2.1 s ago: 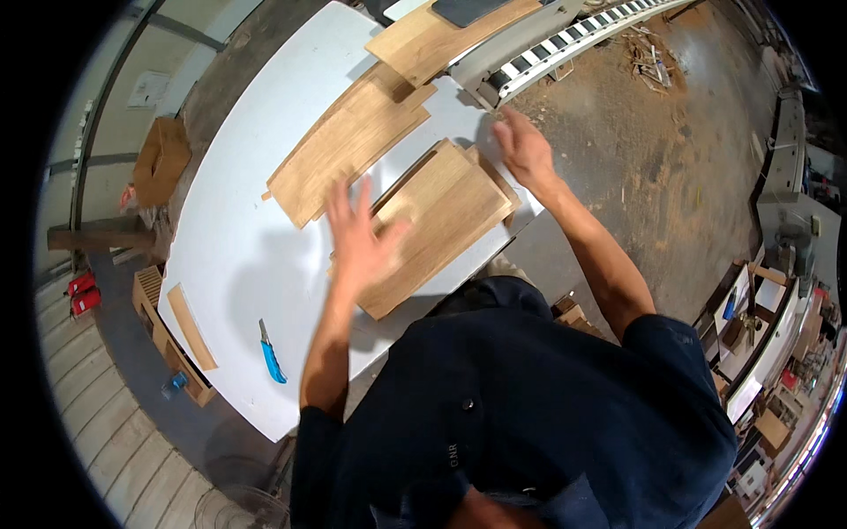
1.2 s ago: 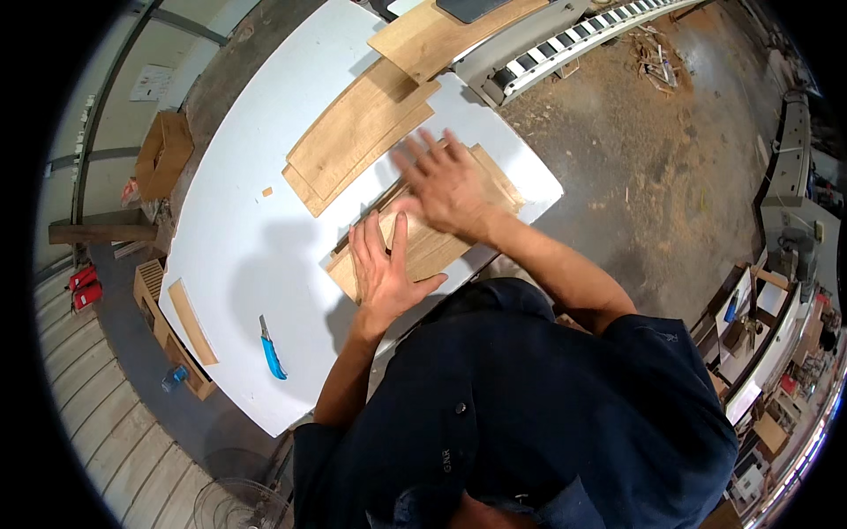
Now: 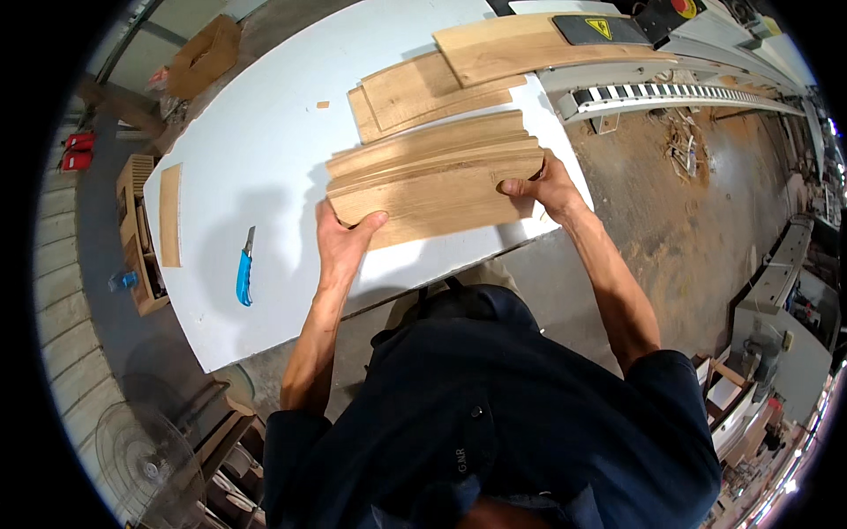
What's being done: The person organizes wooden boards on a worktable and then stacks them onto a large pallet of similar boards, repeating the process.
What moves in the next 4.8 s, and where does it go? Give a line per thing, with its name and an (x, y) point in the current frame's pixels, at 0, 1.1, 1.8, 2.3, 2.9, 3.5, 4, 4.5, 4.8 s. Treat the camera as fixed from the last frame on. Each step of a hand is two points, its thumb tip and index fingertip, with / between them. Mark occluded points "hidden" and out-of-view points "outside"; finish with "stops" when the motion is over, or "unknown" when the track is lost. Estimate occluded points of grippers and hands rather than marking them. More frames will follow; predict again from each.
stack of wooden boards: (434, 185) (422, 200) (519, 299) outside outside outside outside outside outside
left hand: (385, 215)/(357, 191) (369, 242)/(341, 208) (462, 250)/(479, 224) (463, 509)/(481, 503) outside outside outside outside outside
right hand: (499, 189)/(512, 153) (491, 221)/(510, 160) (526, 369)/(584, 362) outside outside outside outside outside outside

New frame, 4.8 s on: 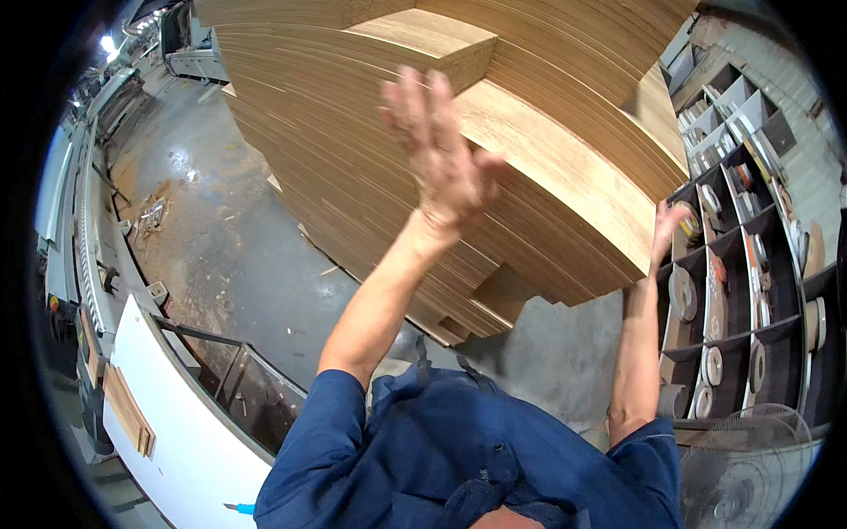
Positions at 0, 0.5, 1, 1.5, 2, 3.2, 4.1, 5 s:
left hand: (504, 157)/(436, 75) (418, 133)/(352, 98) (452, 175)/(393, 140) (407, 377)/(403, 380) (295, 395)/(303, 400) (260, 387)/(268, 389) (260, 405)/(265, 404) (190, 448)/(191, 450)
right hand: (682, 209)/(645, 173) (673, 216)/(634, 179) (602, 269)/(589, 254) (449, 358)/(446, 371) (385, 336)/(387, 348) (330, 290)/(334, 300) (328, 306)/(333, 314) (260, 284)/(266, 287)

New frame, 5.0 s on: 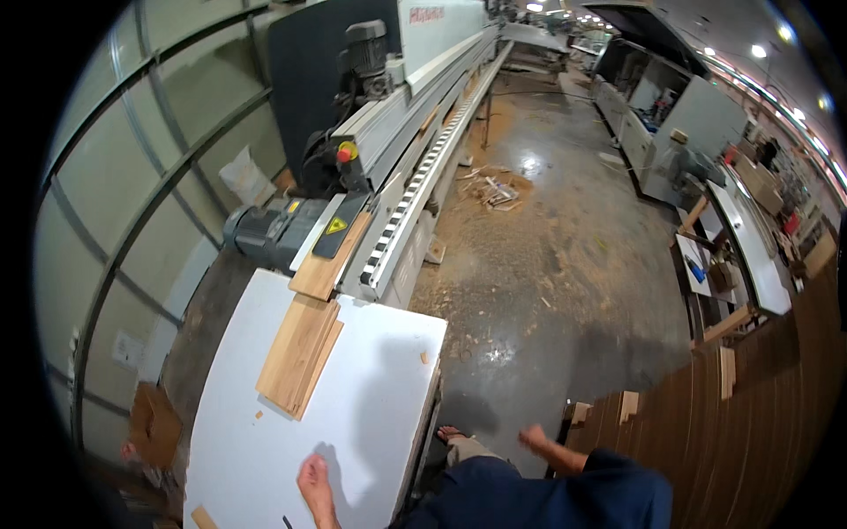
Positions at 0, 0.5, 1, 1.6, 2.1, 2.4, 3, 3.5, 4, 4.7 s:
stack of wooden boards: (299, 354) (299, 354) (297, 370) (316, 412) (318, 412) (315, 414) (321, 420) stops
left hand: (323, 465)/(319, 458) (307, 424)/(271, 422) (288, 412)/(290, 413) (304, 478)/(307, 474) (307, 478)/(308, 476) (305, 476)/(304, 474) (307, 491)/(305, 488) (306, 492)/(305, 488) (307, 489)/(305, 486) (304, 478)/(305, 474)
right hand: (517, 427)/(517, 432) (363, 327)/(363, 310) (336, 328)/(342, 333) (354, 371)/(354, 359) (335, 356)/(332, 337) (353, 372)/(349, 366) (355, 360)/(355, 358) (345, 358)/(352, 358) (338, 349)/(347, 351) (343, 343)/(347, 348)

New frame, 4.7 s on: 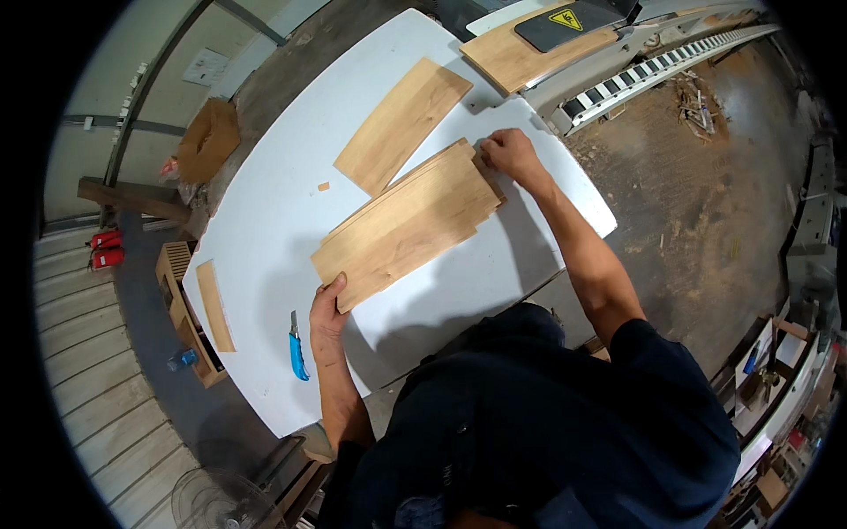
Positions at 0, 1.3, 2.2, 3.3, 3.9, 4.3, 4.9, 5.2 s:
stack of wooden boards: (408, 225) (412, 240) (414, 229) (426, 229) (438, 217) (421, 224) stops
light wooden board: (516, 58) (496, 68) (402, 129) (405, 121) (432, 216) (421, 224) (421, 229) hidden
light wooden board: hidden hidden (514, 59) (514, 59) (514, 59) (514, 59) (511, 76) (483, 152)
left hand: (343, 276)/(346, 265) (347, 294)/(348, 280) (346, 282)/(317, 272) (407, 162)/(379, 113) (404, 295)/(386, 234) (407, 295)/(385, 233) (424, 252)/(385, 200) (475, 227)/(429, 152)
right hand: (486, 146)/(486, 153) (510, 88)/(503, 101) (387, 311)/(389, 302) (525, 221)/(530, 199) (382, 262)/(378, 206) (471, 141)/(481, 118) (489, 114)/(489, 119) (442, 243)/(441, 241)

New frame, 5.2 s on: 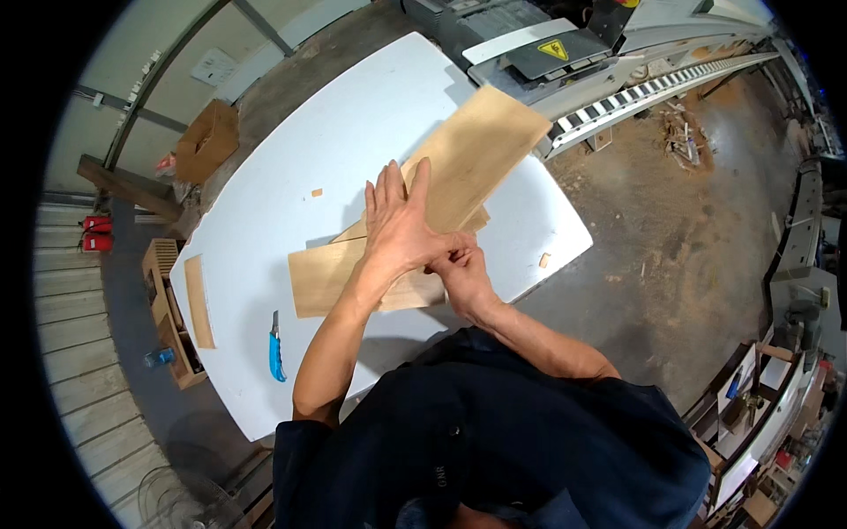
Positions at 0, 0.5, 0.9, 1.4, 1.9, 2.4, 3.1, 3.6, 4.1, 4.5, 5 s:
stack of wooden boards: (397, 278) (415, 249) (405, 240) (397, 251) (397, 246) (397, 236) (396, 250) (403, 251) (399, 256) (456, 312) (464, 523)
light wooden board: (463, 161) (350, 228) (378, 234) (396, 250) (386, 256) (389, 246) hidden hidden hidden hidden hidden
left hand: (454, 237)/(417, 165) (359, 299)/(314, 242) (369, 314)/(335, 248) (381, 306)/(371, 237) (331, 271)/(333, 273) (354, 251)/(351, 248) (366, 303)/(316, 267) (363, 308)/(321, 276) (354, 314)/(338, 291) (377, 320)/(377, 264) (433, 477)/(488, 463)
right hand: (423, 250)/(422, 249) (430, 314)/(443, 313) (467, 239)/(475, 227) (397, 206)/(419, 159) (446, 190)/(471, 212) (435, 199)/(460, 203) (462, 265)/(469, 175) (467, 266)/(468, 184) (458, 270)/(464, 196) (491, 372)/(549, 326) outside

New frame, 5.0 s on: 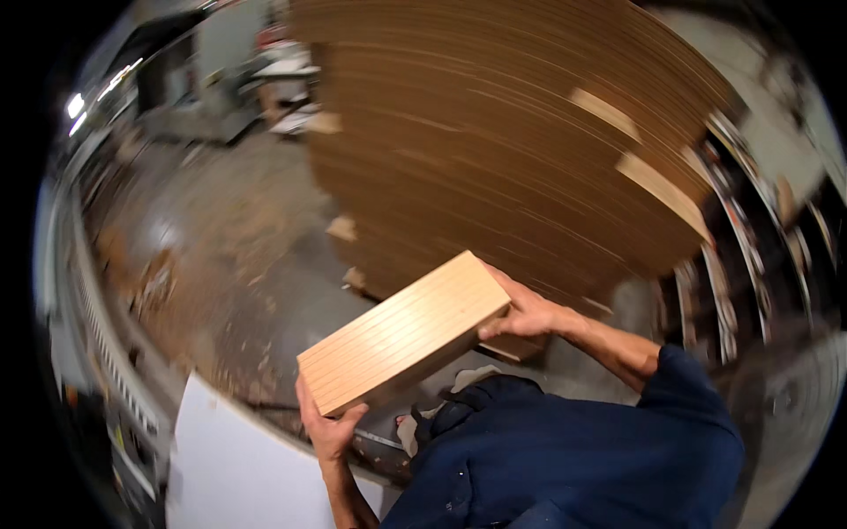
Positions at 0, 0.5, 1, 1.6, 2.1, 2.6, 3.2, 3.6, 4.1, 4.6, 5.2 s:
stack of wooden boards: (404, 335) (647, 286) (670, 200) (666, 207) (665, 188) (661, 189) (671, 184) (673, 188) (681, 171) (649, 154) (642, 154)
left hand: (368, 406)/(319, 368) (601, 294)/(574, 231) (658, 147)/(623, 144) (721, 237)/(709, 180) (703, 228)/(696, 174) (703, 224)/(696, 166) (653, 162)/(614, 119) (630, 156)/(623, 123) (654, 148)/(634, 114) (649, 143)/(608, 102) (647, 128)/(617, 102)
right hand: (482, 340)/(473, 261) (701, 317)/(692, 273) (727, 207)/(709, 212) (740, 204)/(710, 214) (738, 207)/(704, 190) (740, 205)/(706, 189) (748, 214)/(717, 197) (741, 207)/(718, 197) (739, 207)/(723, 189) (701, 179)/(680, 178) (704, 178)/(680, 168)

